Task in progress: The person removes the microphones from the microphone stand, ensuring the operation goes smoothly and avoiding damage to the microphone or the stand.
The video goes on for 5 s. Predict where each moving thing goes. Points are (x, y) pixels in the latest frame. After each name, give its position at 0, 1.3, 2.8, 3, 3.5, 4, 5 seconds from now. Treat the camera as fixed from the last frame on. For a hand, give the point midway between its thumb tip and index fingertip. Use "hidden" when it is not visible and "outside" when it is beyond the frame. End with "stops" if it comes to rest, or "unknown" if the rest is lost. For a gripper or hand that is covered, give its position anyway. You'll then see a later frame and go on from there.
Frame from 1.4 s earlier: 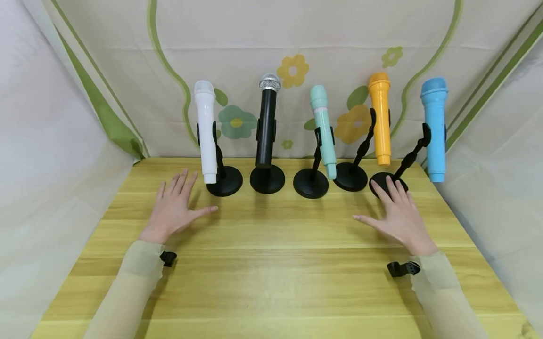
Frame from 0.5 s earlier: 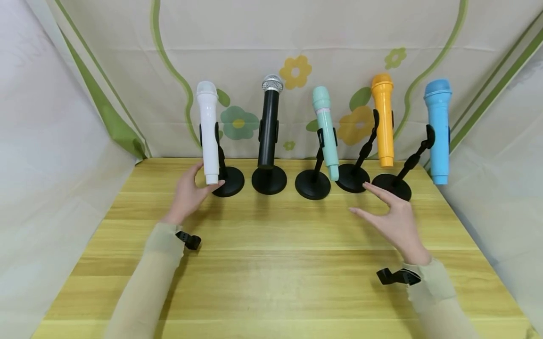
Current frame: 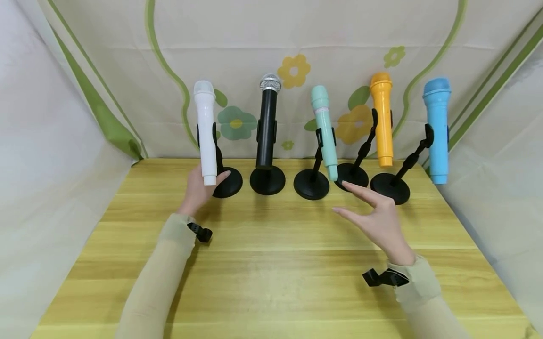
white microphone: (206, 133) (212, 150) (282, 191) (282, 191) (287, 191) (294, 187) (294, 174)
black microphone stand: (221, 170) (228, 184) (275, 218) (275, 219) (278, 218) (284, 216) (285, 207)
left hand: (221, 170) (217, 174) (279, 207) (279, 207) (282, 206) (288, 203) (290, 195)
right hand: (342, 199) (315, 190) (308, 190) (304, 186) (291, 171) (294, 167) (294, 153)

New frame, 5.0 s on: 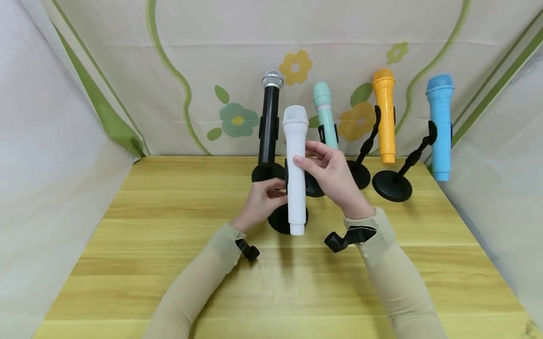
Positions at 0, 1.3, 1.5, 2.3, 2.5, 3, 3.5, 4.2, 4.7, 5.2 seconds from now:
white microphone: (296, 171) (297, 162) (296, 161) (296, 156) (296, 155) (296, 150) (296, 142) (296, 134) stops
right hand: (297, 150) (297, 149) (297, 149) (297, 142) (297, 140) (298, 135) (298, 126) (297, 118) (298, 123) (298, 135)

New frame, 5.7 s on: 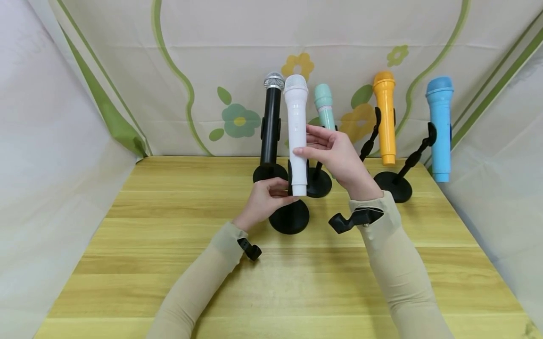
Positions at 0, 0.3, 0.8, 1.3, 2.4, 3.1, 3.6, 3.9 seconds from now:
white microphone: (298, 136) (297, 135) (297, 135) (296, 134) (297, 126) (297, 121) (297, 117) (297, 115)
right hand: (300, 136) (300, 136) (300, 135) (299, 132) (300, 123) (300, 119) (299, 116) (299, 114)

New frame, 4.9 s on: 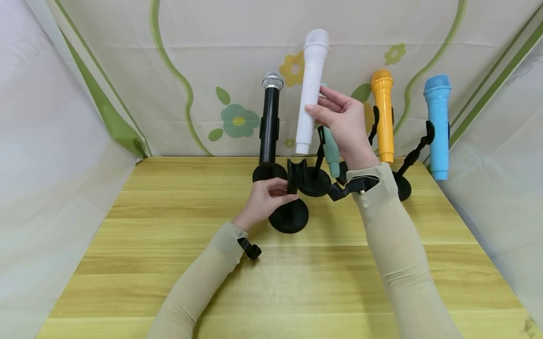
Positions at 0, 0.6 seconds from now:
white microphone: (310, 92) (321, 97)
right hand: (312, 94) (324, 100)

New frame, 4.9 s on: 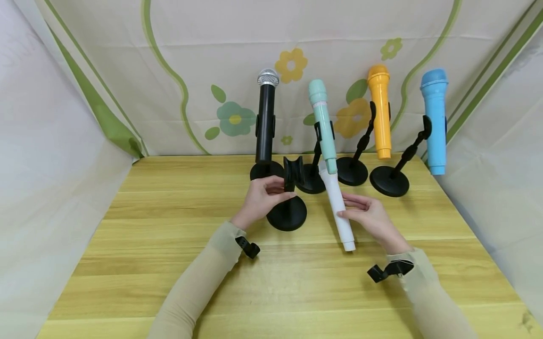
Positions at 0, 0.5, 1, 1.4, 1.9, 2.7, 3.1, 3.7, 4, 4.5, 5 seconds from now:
white microphone: (339, 207) (354, 208) (373, 213) (391, 222) (405, 232) (420, 235) (415, 222) (422, 227) stops
right hand: (341, 203) (358, 206) (378, 211) (396, 219) (412, 228) (426, 232) (422, 221) (428, 226) (428, 224) (426, 222) (429, 207)

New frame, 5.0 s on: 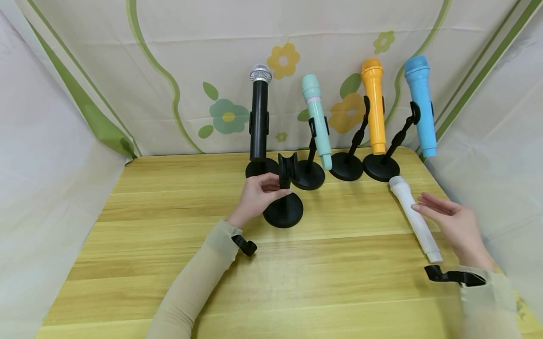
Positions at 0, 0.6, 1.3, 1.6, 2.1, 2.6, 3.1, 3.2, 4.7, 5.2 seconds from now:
right hand: (424, 201) (360, 186) (297, 167) (286, 165) (287, 163) (286, 164) (287, 164) (287, 164) (287, 168) (287, 169)

